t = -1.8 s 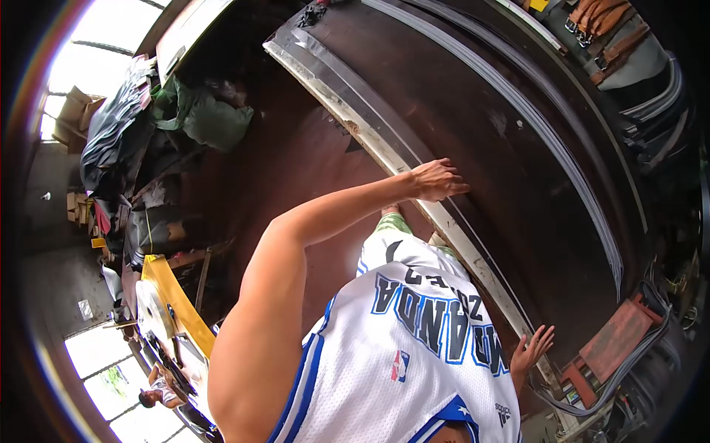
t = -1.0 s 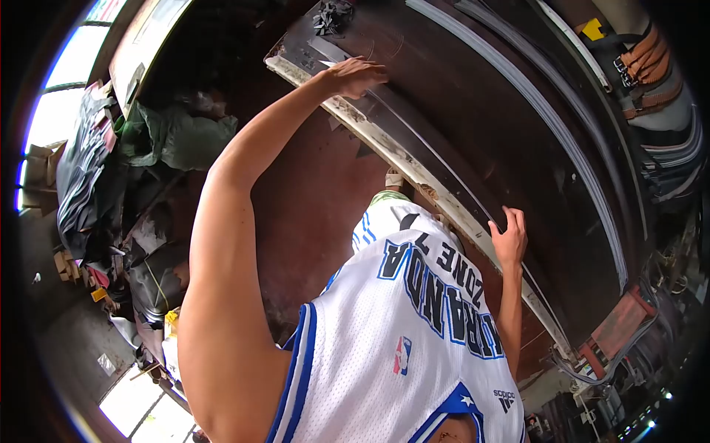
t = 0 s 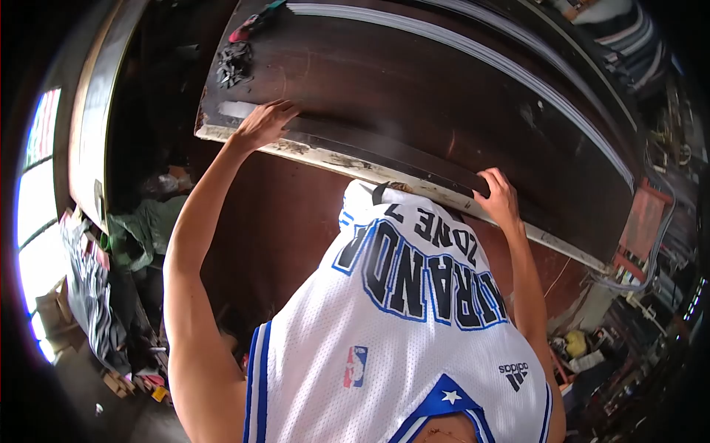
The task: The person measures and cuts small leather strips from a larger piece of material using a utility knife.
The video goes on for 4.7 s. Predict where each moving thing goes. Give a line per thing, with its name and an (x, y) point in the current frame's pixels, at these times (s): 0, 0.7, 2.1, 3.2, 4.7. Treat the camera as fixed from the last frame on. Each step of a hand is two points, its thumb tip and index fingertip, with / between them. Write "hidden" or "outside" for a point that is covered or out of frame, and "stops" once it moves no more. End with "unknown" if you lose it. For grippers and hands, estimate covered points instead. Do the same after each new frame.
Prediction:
flat stack of dark brown leather strips: (394, 153) (396, 156) (464, 186) (491, 196) (407, 168)
left hand: (283, 129)/(298, 110) (289, 133)/(295, 95) (305, 138)/(317, 118) (412, 172)/(425, 154) (293, 133)/(304, 118)
right hand: (477, 193)/(481, 175) (462, 187)/(469, 166) (491, 201)/(499, 196) (470, 189)/(474, 188) (520, 226)/(528, 202)

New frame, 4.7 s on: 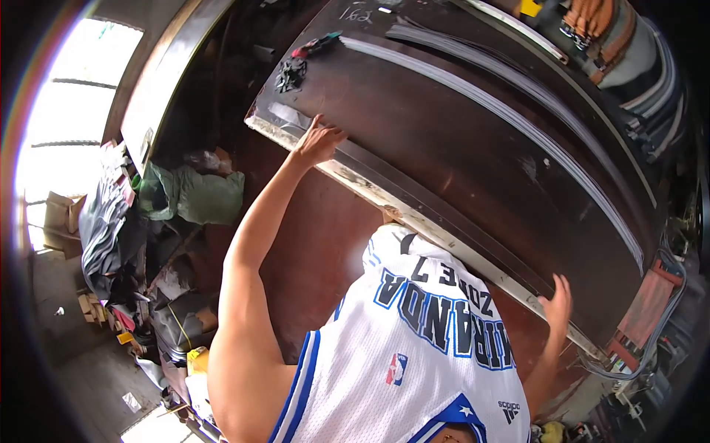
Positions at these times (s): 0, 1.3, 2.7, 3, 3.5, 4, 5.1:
flat stack of dark brown leather strips: (433, 206) (421, 195) (450, 249) stops
bundle of dark brown leather strips with grey edges: (521, 115) (521, 115) (521, 115) (521, 115) (542, 150) (543, 157) (567, 153)
left hand: (332, 145)/(346, 133) (302, 130)/(320, 116) (374, 50)/(387, 29) (379, 55)/(390, 42) (378, 45)/(390, 36) (383, 39)/(394, 30) (406, 37)/(415, 21)
right hand: (541, 300)/(555, 274) (457, 231)/(466, 211) (466, 118)/(472, 109) (448, 80)/(453, 71) (408, 61)/(415, 38) (405, 58)/(414, 45) (406, 32)/(415, 29)

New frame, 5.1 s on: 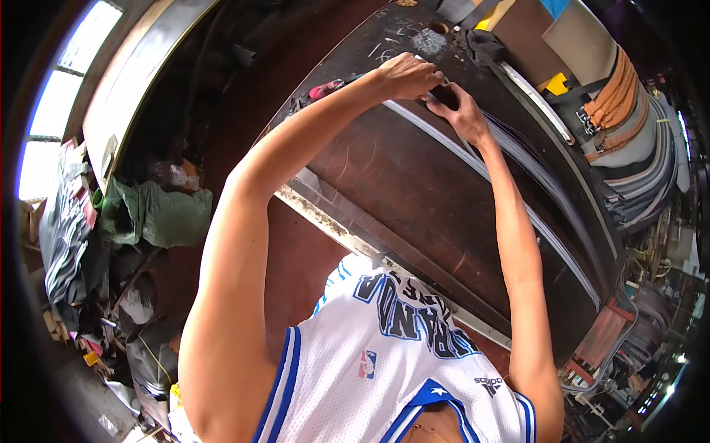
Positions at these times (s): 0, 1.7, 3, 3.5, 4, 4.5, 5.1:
bundle of dark brown leather strips with grey edges: (527, 188) (632, 250) (479, 294) (464, 304) (451, 320) (463, 311) (468, 312)
left hand: (420, 94)/(433, 78) (596, 269)/(599, 257) (389, 217)/(392, 200) (344, 228)/(334, 217) (324, 232)/(320, 222) (325, 221)/(325, 217) (325, 223)/(324, 215)
right hand: (430, 100)/(434, 92) (663, 356)/(658, 346) (586, 392)/(584, 387) (565, 367)/(561, 361) (559, 366)/(556, 364) (564, 369)/(561, 364) (559, 369)/(554, 361)

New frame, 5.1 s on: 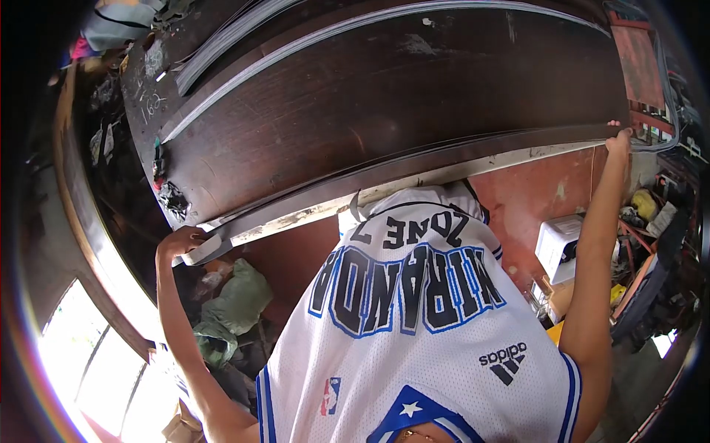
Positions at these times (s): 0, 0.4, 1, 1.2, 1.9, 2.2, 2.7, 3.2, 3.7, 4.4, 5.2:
bundle of dark brown leather strips with grey edges: (405, 166) (387, 173) (375, 175) (381, 175) (398, 161) (401, 156) (446, 149) (444, 147) (429, 147) (432, 150) (460, 141)
left hand: (204, 247)/(206, 239) (210, 241)/(208, 235) (201, 247)/(197, 234) (192, 249)/(188, 231) (324, 199)/(315, 174) (321, 195)/(311, 175) (320, 194)/(313, 176) (336, 186)/(329, 163) (336, 184)/(333, 163) (381, 172)/(383, 148) (390, 157)/(391, 136)
right hand: (631, 129)/(617, 121) (616, 123)/(608, 120) (615, 122)/(603, 117) (614, 123)/(602, 117) (611, 117)/(598, 110) (613, 116)/(599, 108) (604, 120)/(592, 110) (600, 125)/(590, 113) (607, 129)/(598, 117) (608, 127)/(599, 115) (591, 122)/(583, 113)

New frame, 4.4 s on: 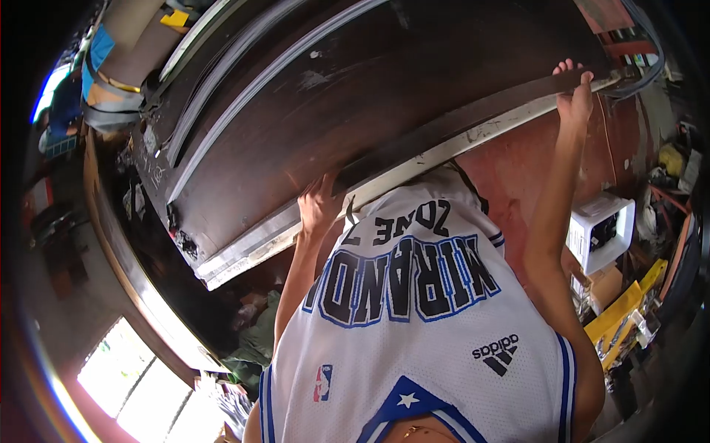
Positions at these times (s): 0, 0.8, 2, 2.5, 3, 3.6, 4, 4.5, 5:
bundle of dark brown leather strips with grey edges: (383, 158) (401, 142) (374, 119) (351, 118) (392, 105) (438, 84) (437, 80) stops
left hand: (343, 191)/(336, 169) (345, 176)/(339, 156) (358, 136)/(349, 110) (352, 131)/(340, 105) (390, 116)/(383, 96) (453, 93)/(451, 61) (446, 86)/(441, 60) stops
right hand: (589, 74)/(574, 65) (559, 72)/(547, 67) (482, 50)/(472, 52) (450, 60)/(439, 65) (463, 67)/(458, 72) (461, 74)/(458, 76) (469, 76)/(468, 67) (466, 65)/(473, 61) (499, 60)/(498, 68)

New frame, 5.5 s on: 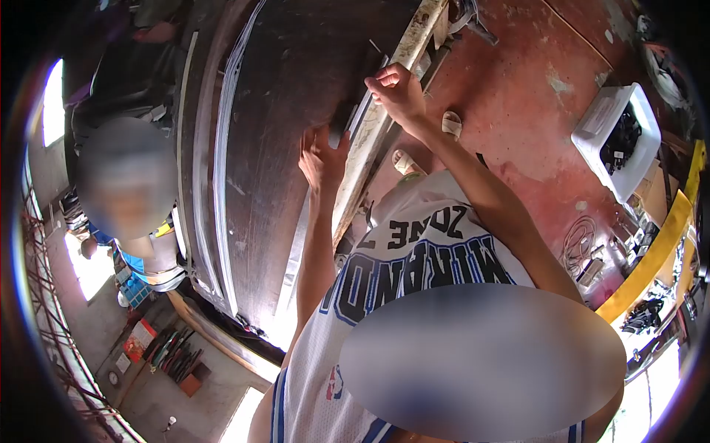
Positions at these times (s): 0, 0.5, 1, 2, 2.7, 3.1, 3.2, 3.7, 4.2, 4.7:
bundle of dark brown leather strips with grey edges: (334, 138) (339, 126) (324, 188) (321, 208) (313, 226) (319, 227) (323, 221) (333, 197) (351, 164) (337, 178)
left hand: (346, 137)/(328, 125) (351, 123)/(333, 115) (370, 116)/(352, 109) (361, 93)/(357, 92) (342, 175)/(325, 158) (322, 242)/(304, 230) (317, 253)/(302, 242) (310, 273)/(296, 264) (310, 280)/(295, 270) (304, 282)/(291, 273)
right hand: (367, 79)/(377, 80) (364, 86)/(379, 76) (388, 72)/(396, 69) (382, 91)/(341, 84) (379, 83)/(360, 77) (392, 76)/(371, 71) (402, 65)/(379, 60) (411, 60)/(388, 57) (403, 69)/(393, 68) (394, 70)/(379, 75)

